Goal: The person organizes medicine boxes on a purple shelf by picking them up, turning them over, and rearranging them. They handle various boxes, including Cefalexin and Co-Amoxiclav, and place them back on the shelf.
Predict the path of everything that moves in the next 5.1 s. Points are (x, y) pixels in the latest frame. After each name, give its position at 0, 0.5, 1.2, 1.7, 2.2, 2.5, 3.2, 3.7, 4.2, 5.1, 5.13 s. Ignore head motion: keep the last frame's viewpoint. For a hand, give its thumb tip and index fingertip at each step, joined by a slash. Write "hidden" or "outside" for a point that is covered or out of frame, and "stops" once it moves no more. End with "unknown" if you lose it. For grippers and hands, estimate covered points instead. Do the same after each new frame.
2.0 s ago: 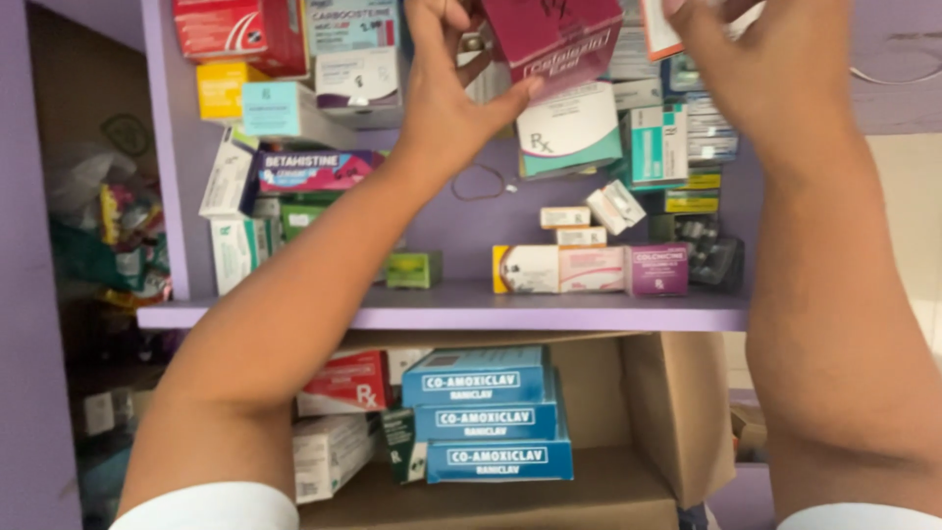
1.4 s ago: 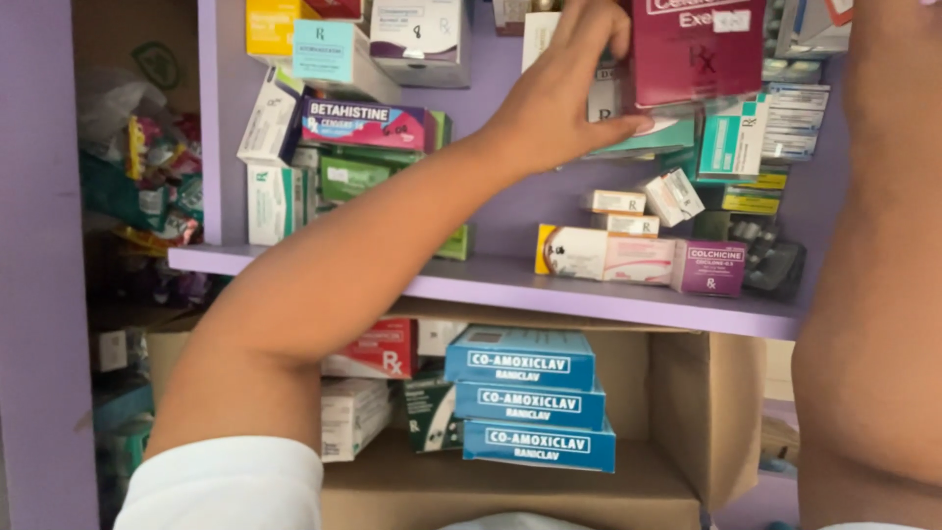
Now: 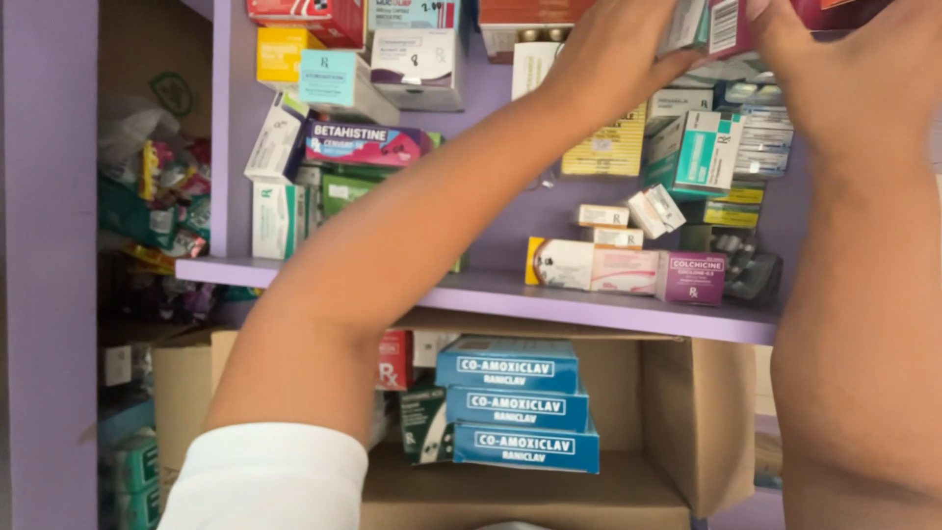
maroon Cefalexin box: (751, 22) (745, 37) (715, 170) (739, 167) (758, 129) stops
orange and white Rx box: hidden (866, 16) (774, 119) (832, 129) (854, 100) stops
white and teal Rx box: (686, 25) outside stops
pale yellow Cotrimoxazole box: (605, 143) (619, 135) (604, 168) (585, 161) (457, 158) (451, 176) (454, 166) (465, 150) (457, 116) (444, 106) (444, 106)
small white box with olive-yellow side: (533, 69) (533, 69) (533, 69) (511, 80) (466, 88) (495, 111) (545, 150) (572, 171) stops
small blue box: hidden (583, 56) (583, 56) (583, 56) (583, 56) (583, 56) (588, 58) (594, 70) (599, 82) (590, 88) (590, 88)
left hand: (695, 56)/outside (591, 191)/(615, 118) (583, 205)/(625, 118) (558, 210)/(618, 101) (465, 198)/(479, 89) (473, 208)/(479, 111) (473, 211)/(487, 108) (480, 203)/(500, 94) (458, 130)/(448, 47) (402, 66)/(402, 28) (403, 66)/(403, 30)
right hand: (782, 29)/(821, 5) (802, 21)/(823, 8) (743, 155)/(822, 77) (750, 110)/(760, 95) (511, 136)/(492, 74) (528, 108)/(489, 70) (531, 163)/(509, 101) (554, 187)/(531, 97) (515, 169)/(510, 55) (519, 148)/(503, 59) (519, 148)/(503, 59)

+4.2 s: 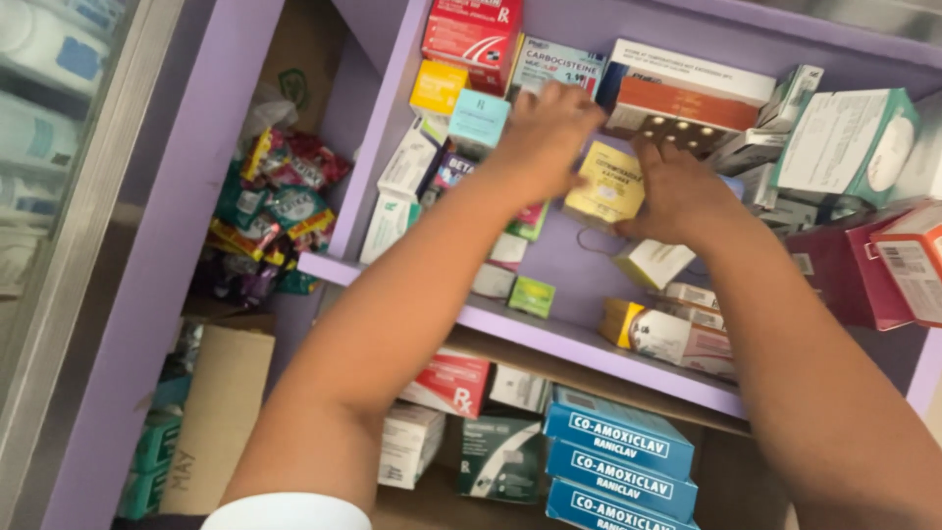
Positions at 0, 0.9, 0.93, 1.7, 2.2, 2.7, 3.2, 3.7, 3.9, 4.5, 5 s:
pale yellow Cotrimoxazole box: (608, 183) (603, 171) (604, 172) (631, 194) stops
bundle of orange boxes with gold blister pack: (680, 115) (680, 115) (680, 115) (708, 115) (719, 117) (693, 132) (658, 95) (648, 117) (642, 134) (646, 126) (693, 100)
left hand: (579, 189)/(598, 118) (539, 119)/(551, 87) (540, 119)/(552, 89) (658, 108)/(679, 86) (686, 113)/(703, 94) (648, 138)/(688, 90) (611, 102)/(618, 63) (616, 115)/(631, 86) (612, 127)/(630, 94) (618, 112)/(631, 67) (641, 129)/(646, 76)
right hand: (618, 237)/(642, 139) (623, 220)/(634, 140) (624, 220)/(634, 140) (754, 139)/(771, 123) (751, 145)/(766, 124) (751, 134)/(766, 107) (718, 125)/(734, 68) (689, 148)/(701, 108) (688, 161)/(697, 118) (683, 143)/(698, 96) (759, 68)/(778, 50)

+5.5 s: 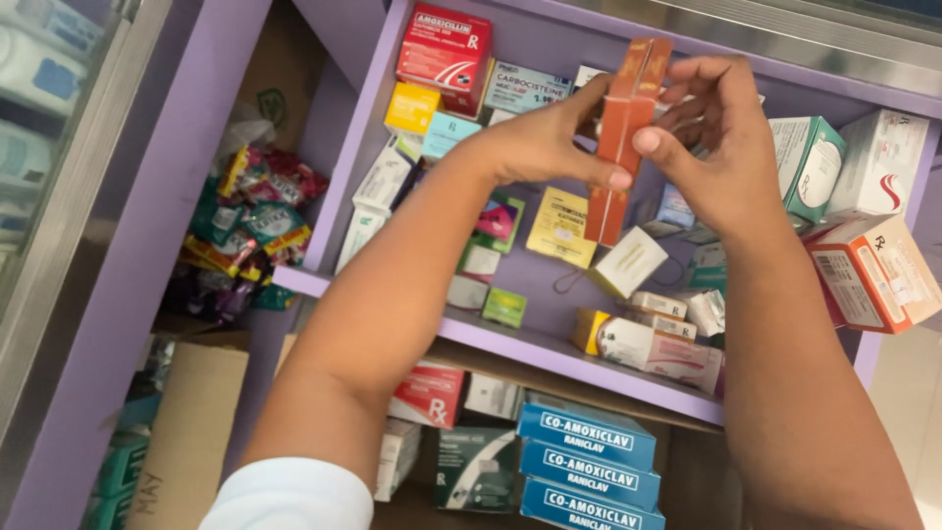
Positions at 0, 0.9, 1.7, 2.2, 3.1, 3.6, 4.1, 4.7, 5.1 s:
bundle of orange boxes with gold blister pack: (627, 140) (664, 122) (667, 112) (704, 94) (671, 86) (689, 107) (733, 83) (707, 70) (703, 83)
left hand: (623, 191)/(647, 87) (640, 214)/(661, 50) (638, 132)/(640, 85) (612, 128)/(655, 43) (589, 50)/(605, 8) (667, 209)/(647, 15) (629, 114)/(640, 34) (599, 64)/outside (647, 114)/(658, 42)
right hand: (633, 137)/(677, 78) (609, 206)/(717, 67) (775, 103)/(789, 71) (795, 76)/(804, 41) (754, 104)/(778, 69) (774, 85)/(744, 70) (864, 108)/(835, 53) (753, 144)/(808, 75) (690, 149)/(804, 65)

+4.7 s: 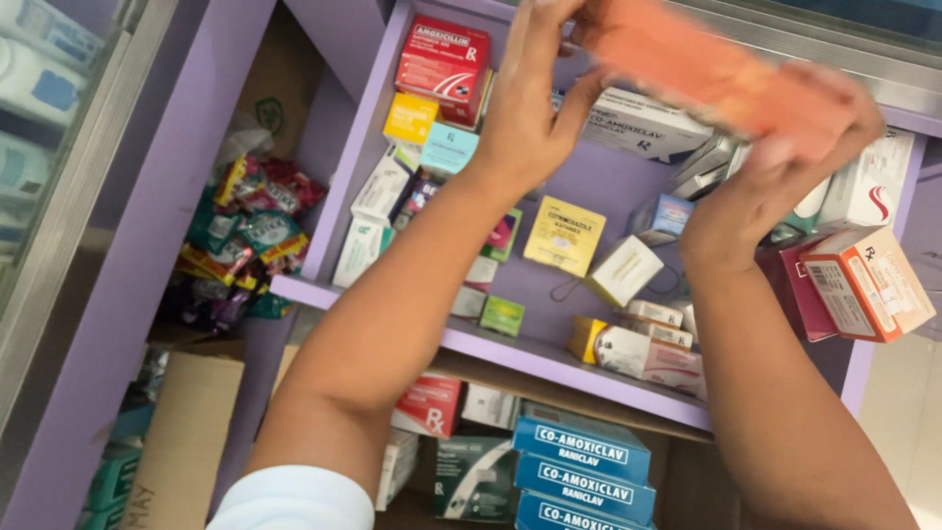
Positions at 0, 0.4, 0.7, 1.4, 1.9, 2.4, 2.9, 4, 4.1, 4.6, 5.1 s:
bundle of orange boxes with gold blister pack: (718, 77) (714, 90) (682, 78) (673, 85) (676, 76) (680, 69) (637, 84) (679, 95) (669, 94) (726, 65) (671, 69)
left hand: (608, 69)/outside (656, 120)/(671, 48) (668, 158)/(696, 110) (600, 67)/outside (602, 86)/(607, 62) (592, 80)/(604, 59) (621, 113)/(643, 0) (601, 203)/(661, 27) (590, 208)/(657, 52) (625, 75)/(638, 47) (631, 66)/(603, 6)
right hand: (765, 152)/(819, 83) (699, 157)/(816, 73) (632, 186)/(846, 85) (645, 204)/(827, 107) (627, 171)/(832, 108) (628, 174)/(818, 93) (613, 184)/(689, 66) (626, 199)/(776, 65) (605, 212)/(770, 90) (626, 141)/(835, 50) (656, 125)/(744, 85)

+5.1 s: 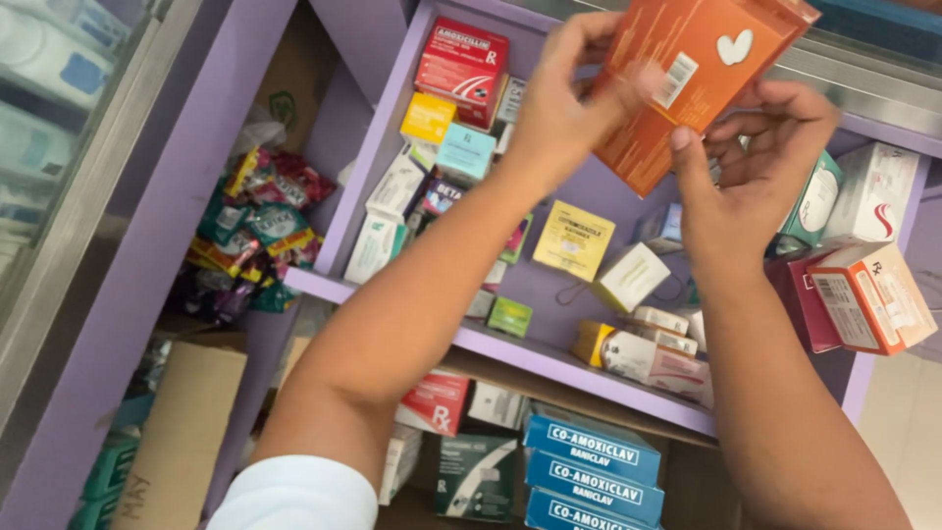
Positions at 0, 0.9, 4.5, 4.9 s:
pale yellow Cotrimoxazole box: (573, 240) (573, 240) (562, 236) (557, 219)
bundle of orange boxes with gold blister pack: (692, 85) (701, 78) (641, 152) (641, 152)
left hand: (655, 81)/(628, 22) (689, 175)/(657, 14) (531, 145)/(530, 142) (554, 151)/(546, 145)
right hand: (674, 139)/(762, 103) (718, 160)/(762, 96) (560, 228)/(558, 203) (527, 230)/(542, 182)

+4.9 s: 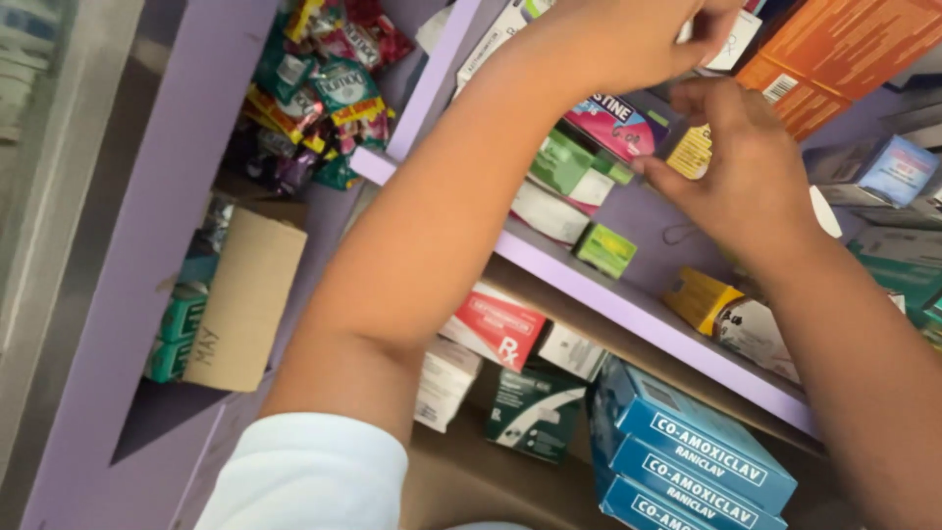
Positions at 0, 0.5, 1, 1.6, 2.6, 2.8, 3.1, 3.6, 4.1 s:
pale yellow Cotrimoxazole box: (695, 153) (686, 169) (678, 169) (715, 176) stops
pink and navy Betahistine box: (608, 124) (630, 146) (654, 124) (674, 125) (655, 150) stops
white and purple Clindamycin box: (724, 41) (724, 41) (724, 41) (724, 41) (734, 65) (810, 33) (934, 33) outside outside
left hand: (711, 49)/(701, 38) (630, 148)/(655, 120) (611, 140)/(644, 86) (613, 136)/(660, 82) (684, 34)/(711, 4) (691, 65)/outside (780, 16)/outside outside outside
right hand: (645, 164)/(688, 96) (674, 185)/(687, 125) (639, 197)/(683, 124) (628, 201)/(667, 124) (711, 129)/(769, 39) (732, 118)/outside (775, 117)/outside (725, 137)/outside (767, 109)/outside

